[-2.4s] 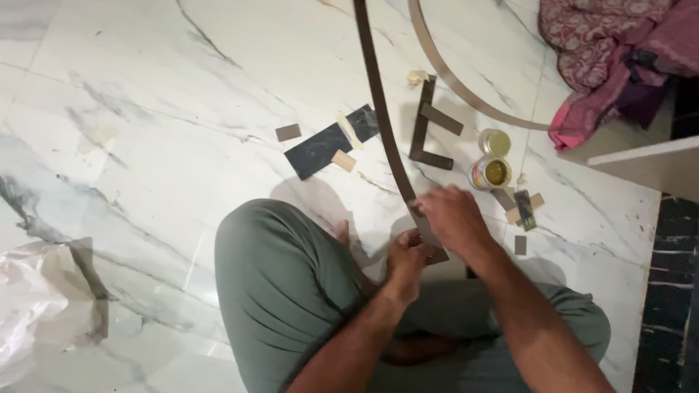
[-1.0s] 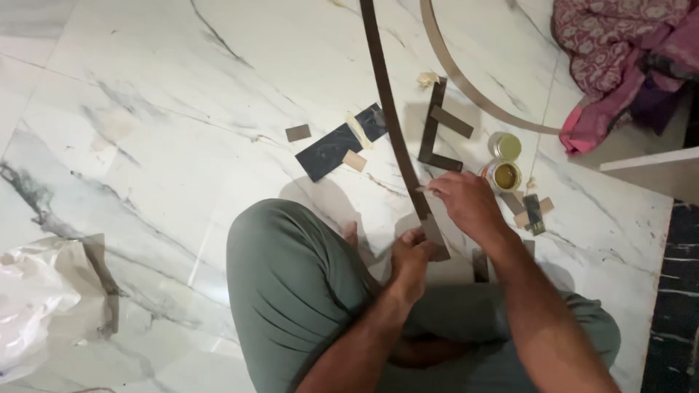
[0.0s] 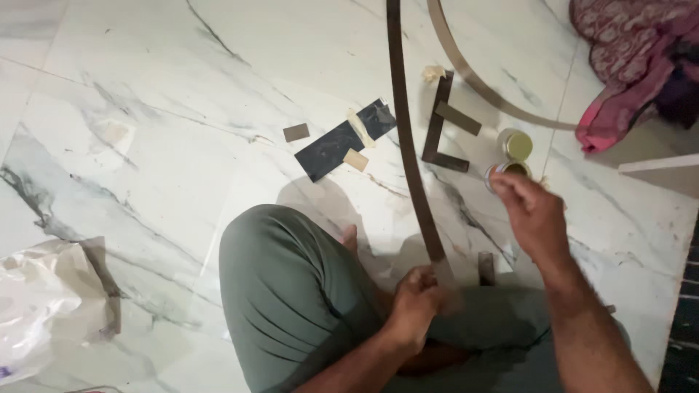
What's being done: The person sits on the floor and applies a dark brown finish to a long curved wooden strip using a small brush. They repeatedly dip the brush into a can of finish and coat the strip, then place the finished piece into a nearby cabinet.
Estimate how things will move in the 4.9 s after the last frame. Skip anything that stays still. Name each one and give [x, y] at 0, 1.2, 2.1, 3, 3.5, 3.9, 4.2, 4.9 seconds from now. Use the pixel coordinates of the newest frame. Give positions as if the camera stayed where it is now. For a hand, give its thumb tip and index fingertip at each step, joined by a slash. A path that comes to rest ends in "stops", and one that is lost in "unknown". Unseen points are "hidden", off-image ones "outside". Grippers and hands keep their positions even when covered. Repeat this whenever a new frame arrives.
long dark brown strip: [405, 142] [432, 184] [414, 211] [416, 217] [417, 214] [416, 210] [413, 207] [414, 202]
small flat applicator stick: [497, 177] [537, 226] [508, 126] [469, 77] [447, 128] [436, 177] [427, 227] [445, 133]
left hand: [442, 283]/[438, 268] [410, 336]/[409, 301] [399, 347]/[395, 329] [399, 351]/[395, 335] [399, 350]/[395, 333] stops
right hand: [499, 185]/[496, 177] [556, 241]/[550, 230] [511, 131]/[509, 123] [466, 89]/[466, 78] [450, 136]/[442, 128] [439, 184]/[434, 179] [435, 232]/[432, 231] [448, 143]/[446, 136]

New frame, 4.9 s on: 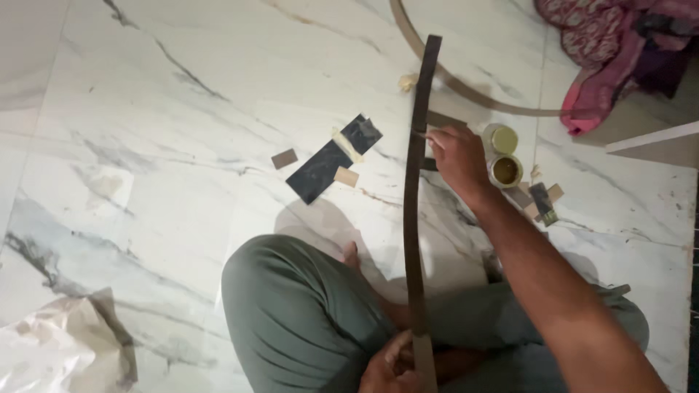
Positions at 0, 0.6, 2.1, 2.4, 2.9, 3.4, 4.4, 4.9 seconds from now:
long dark brown strip: [411, 205] [407, 207] [361, 123] [362, 127] [364, 127] [358, 130] stops
small flat applicator stick: [426, 135] [418, 249] [508, 179] [529, 175] [555, 184] [437, 217] [410, 200] [436, 236]
left hand: [410, 353]/[411, 334] [413, 371]/[420, 332] [413, 265]/[408, 237] [413, 266]/[408, 249] [419, 263]/[413, 244] [420, 255]/[417, 238] [422, 257]/[420, 238] [423, 257]/[421, 234]
right hand: [430, 144]/[427, 138] [423, 251]/[423, 249] [509, 185]/[509, 177] [540, 182]/[537, 181] [573, 190]/[573, 191] [460, 232]/[455, 222] [421, 205]/[413, 199] [449, 239]/[446, 234]

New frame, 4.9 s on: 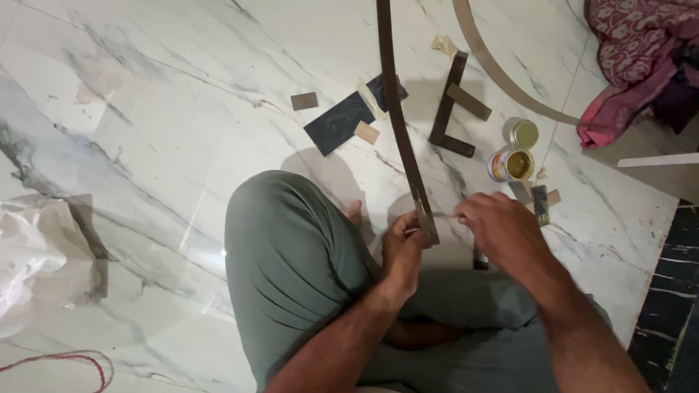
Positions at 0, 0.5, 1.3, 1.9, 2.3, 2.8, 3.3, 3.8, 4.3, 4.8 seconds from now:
small flat applicator stick: [450, 216] [455, 235] [433, 190] [427, 192] [427, 205] [453, 202] [478, 233] [458, 209] [461, 212] [475, 225]
right hand: [463, 221]/[460, 216] [476, 261]/[467, 243] [437, 193]/[431, 183] [424, 196]/[424, 191] [432, 204]/[434, 197] [470, 211]/[468, 201] [506, 252]/[501, 239] [471, 215]/[467, 207] [486, 224]/[480, 213] [499, 241]/[490, 225]

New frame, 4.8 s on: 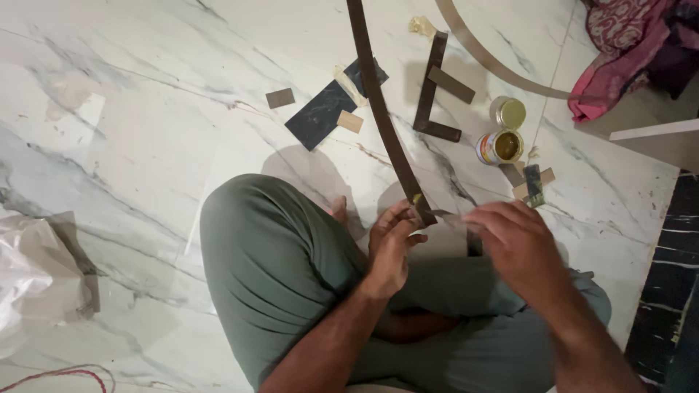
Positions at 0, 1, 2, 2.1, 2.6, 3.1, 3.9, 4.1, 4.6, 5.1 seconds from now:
small flat applicator stick: [455, 218] [436, 217] [428, 186] [430, 189] [453, 228] [536, 168] [524, 167] [525, 166] [545, 159] [424, 133]
right hand: [481, 233]/[471, 218] [453, 221]/[444, 212] [438, 191]/[434, 183] [438, 192]/[436, 184] [473, 225]/[460, 218] [548, 185]/[546, 179] [541, 186]/[528, 171] [546, 191]/[532, 174] [562, 185]/[552, 170] [433, 141]/[429, 132]

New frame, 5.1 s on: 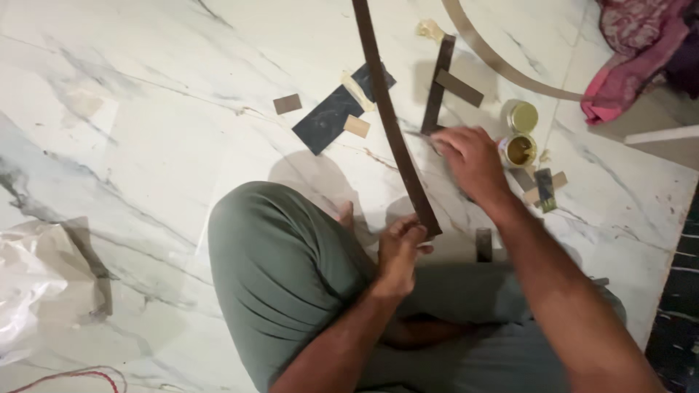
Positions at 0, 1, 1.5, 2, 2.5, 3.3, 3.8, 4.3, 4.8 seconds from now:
small flat applicator stick: [431, 138] [396, 117] [428, 203] [461, 211] [443, 215] [442, 227] [448, 160] [389, 112] [383, 87]
right hand: [440, 145]/[437, 136] [410, 121]/[405, 121] [444, 212]/[436, 202] [477, 220]/[469, 210] [471, 227]/[454, 215] [467, 225]/[451, 222] [466, 169]/[462, 161] [405, 122]/[395, 114] [398, 100]/[393, 92]

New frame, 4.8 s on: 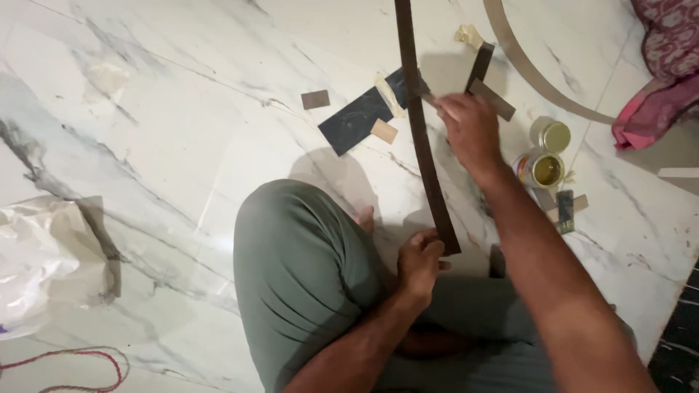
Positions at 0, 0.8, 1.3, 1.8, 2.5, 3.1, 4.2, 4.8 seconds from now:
long dark brown strip: [414, 100] [420, 91] [431, 86] [432, 75] [423, 81] [478, 97] [667, 371] outside
small flat applicator stick: [433, 100] [455, 226] [556, 257] [555, 185] [545, 201] stops
left hand: [441, 242]/[445, 232] [433, 240]/[444, 233] [441, 238]/[445, 226] [443, 240]/[444, 228] [446, 245]/[453, 234] [451, 248]/[452, 231] [524, 245]/[523, 223] [459, 194]/[453, 183]
right hand: [441, 113]/[436, 104] [480, 239]/[465, 229] [567, 270]/[560, 268] [578, 201]/[599, 199] [425, 163]/[439, 159] [490, 179]/[496, 167] outside outside

